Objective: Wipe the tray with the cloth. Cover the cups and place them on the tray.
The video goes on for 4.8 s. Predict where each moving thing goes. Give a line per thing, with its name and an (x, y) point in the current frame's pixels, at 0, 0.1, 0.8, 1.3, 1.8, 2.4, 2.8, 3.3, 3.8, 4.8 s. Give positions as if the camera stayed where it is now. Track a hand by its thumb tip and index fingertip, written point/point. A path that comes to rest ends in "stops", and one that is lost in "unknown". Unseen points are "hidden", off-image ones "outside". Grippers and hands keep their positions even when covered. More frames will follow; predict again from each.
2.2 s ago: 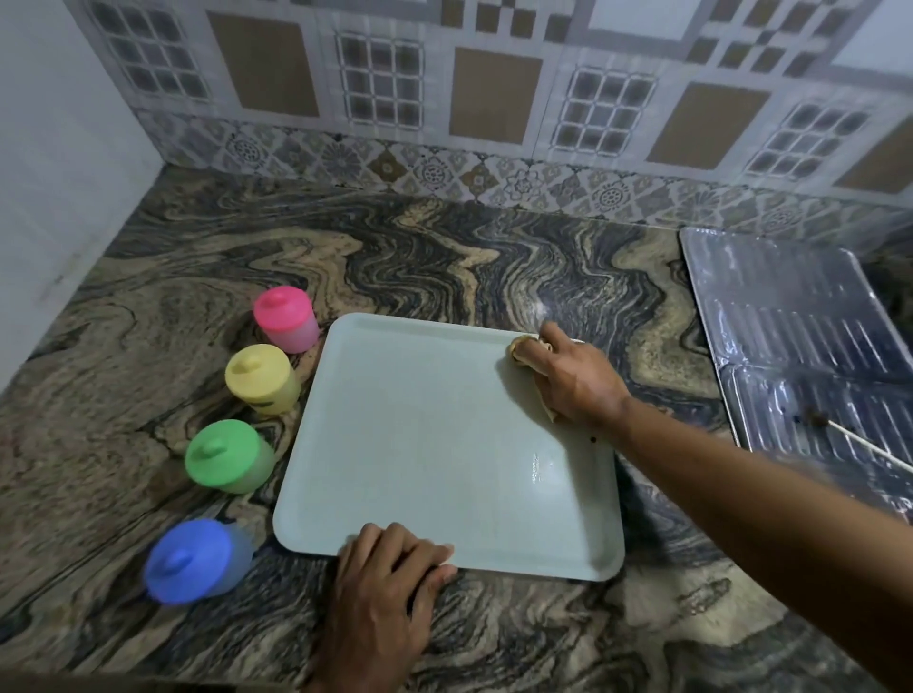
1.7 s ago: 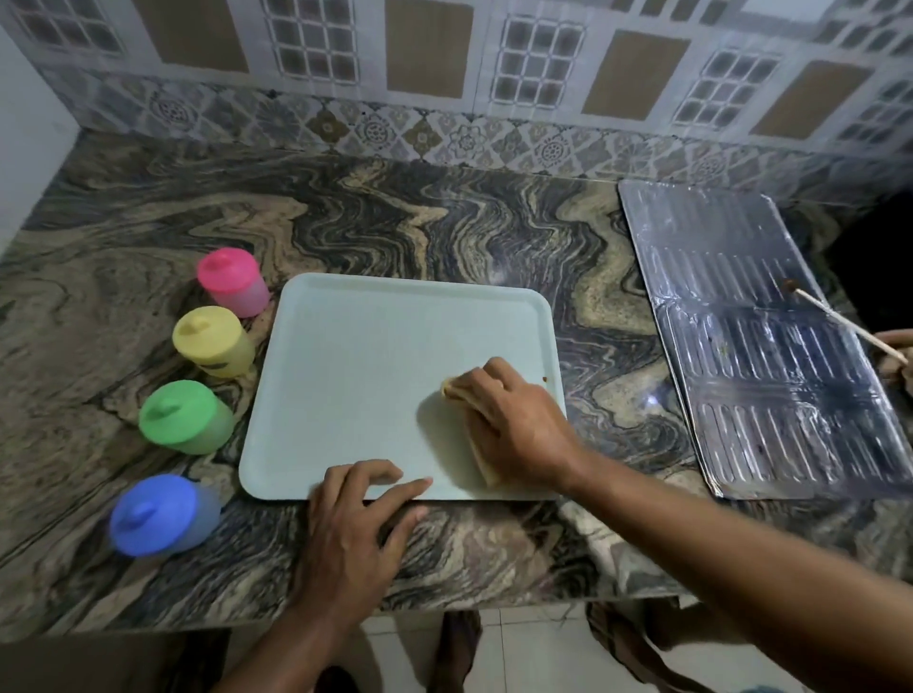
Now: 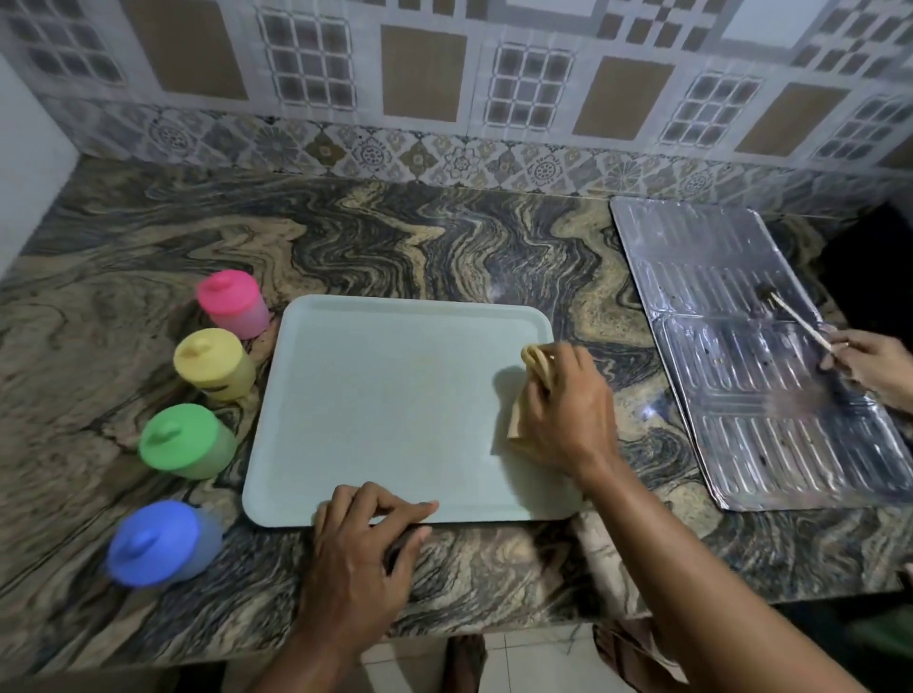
yellow cloth: (531, 400) (519, 363) (318, 365) (311, 407) (547, 413) (269, 451) (457, 457) (600, 456) (665, 492) (635, 470)
left hand: (427, 531)/(436, 504) (424, 529)/(437, 503) (413, 534)/(415, 502) (424, 524)/(410, 481) (421, 527)/(425, 503) (307, 546)/(309, 535) (319, 532)/(323, 520) (321, 531)/(320, 519) (343, 542)/(341, 509) (191, 561)/(143, 501)
right hand: (526, 379)/(534, 357) (515, 334)/(529, 328) (301, 352)/(306, 340) (296, 379)/(289, 346) (536, 402)/(541, 370) (253, 439)/(261, 403) (447, 453)/(454, 423) (595, 429)/(610, 410) (575, 426)/(588, 402) (180, 465)/(193, 405)

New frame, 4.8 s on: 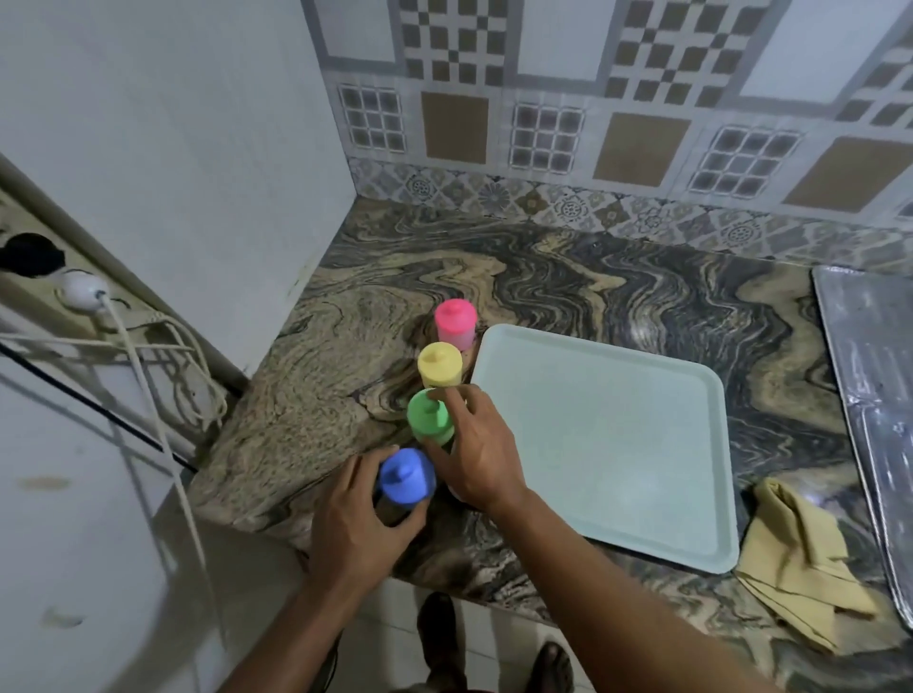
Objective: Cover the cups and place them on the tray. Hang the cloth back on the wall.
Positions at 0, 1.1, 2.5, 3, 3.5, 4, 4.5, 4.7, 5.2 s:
pale green tray: (602, 440) (602, 440) (602, 440) (602, 440) (592, 437) (592, 422) (603, 319) (602, 309) (614, 316)
pink lidded cup: (456, 323) (456, 323) (551, 328) (566, 347) (569, 341) (569, 341) (585, 245) stops
yellow lidded cup: (441, 366) (441, 366) (490, 328) (514, 334) (517, 328) (517, 328) (538, 238) (537, 234) (530, 237)
green lidded cup: (431, 416) (709, 387) (706, 379) (706, 379) (706, 379) (706, 379) (702, 275) (696, 268) (695, 271)
blue lidded cup: (405, 480) (635, 363) (636, 353) (636, 353) (636, 353) (636, 353) (641, 255) stops
left hand: (425, 508)/(402, 457) (643, 391)/(632, 336) (497, 350)/(491, 305) (521, 356)/(514, 301) (472, 413)/(460, 393) (464, 408)/(461, 396) (495, 308)/(489, 301) (500, 300)/(493, 292) (532, 299)/(535, 282)
right hand: (422, 438)/(434, 397) (685, 402)/(726, 370) (544, 346)/(558, 308) (557, 372)/(583, 322) (720, 476)/(734, 471) (733, 472)/(725, 458) (720, 354)/(717, 344) (717, 342)/(713, 335) (756, 344)/(757, 342)

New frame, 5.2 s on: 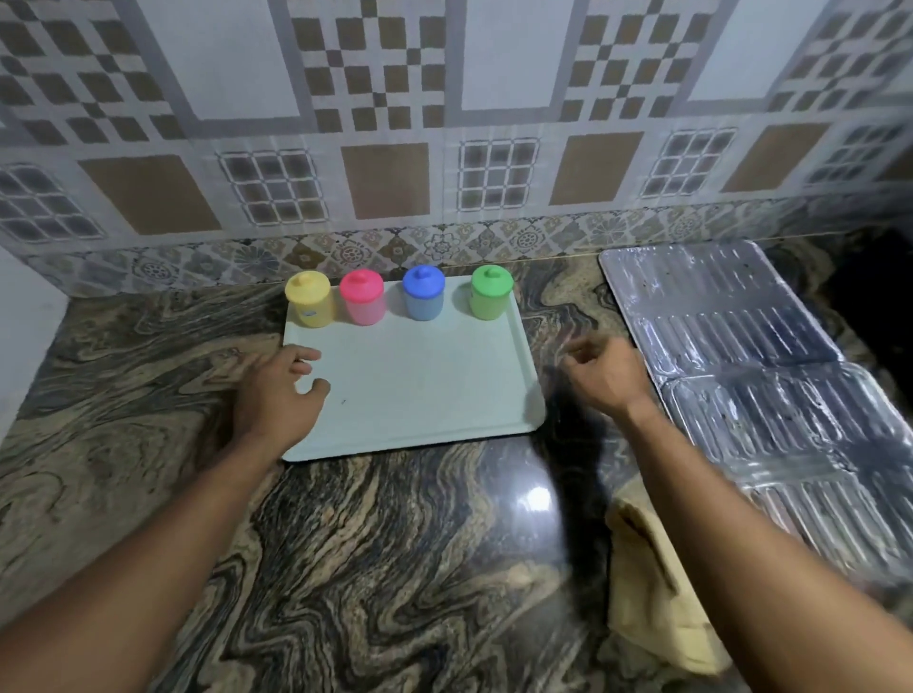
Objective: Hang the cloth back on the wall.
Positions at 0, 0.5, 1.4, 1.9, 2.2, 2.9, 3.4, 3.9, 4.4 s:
yellow cloth: (656, 583) (663, 593) (664, 629) outside outside hidden hidden hidden hidden
left hand: (321, 383)/(318, 361) (597, 509)/(607, 478) (598, 537)/(614, 509) (508, 654)/(513, 620) outside/(369, 639) unknown
right hand: (563, 361)/(564, 358) (641, 534)/(668, 526) (688, 692)/(688, 680) (564, 653)/(575, 640) outside unknown

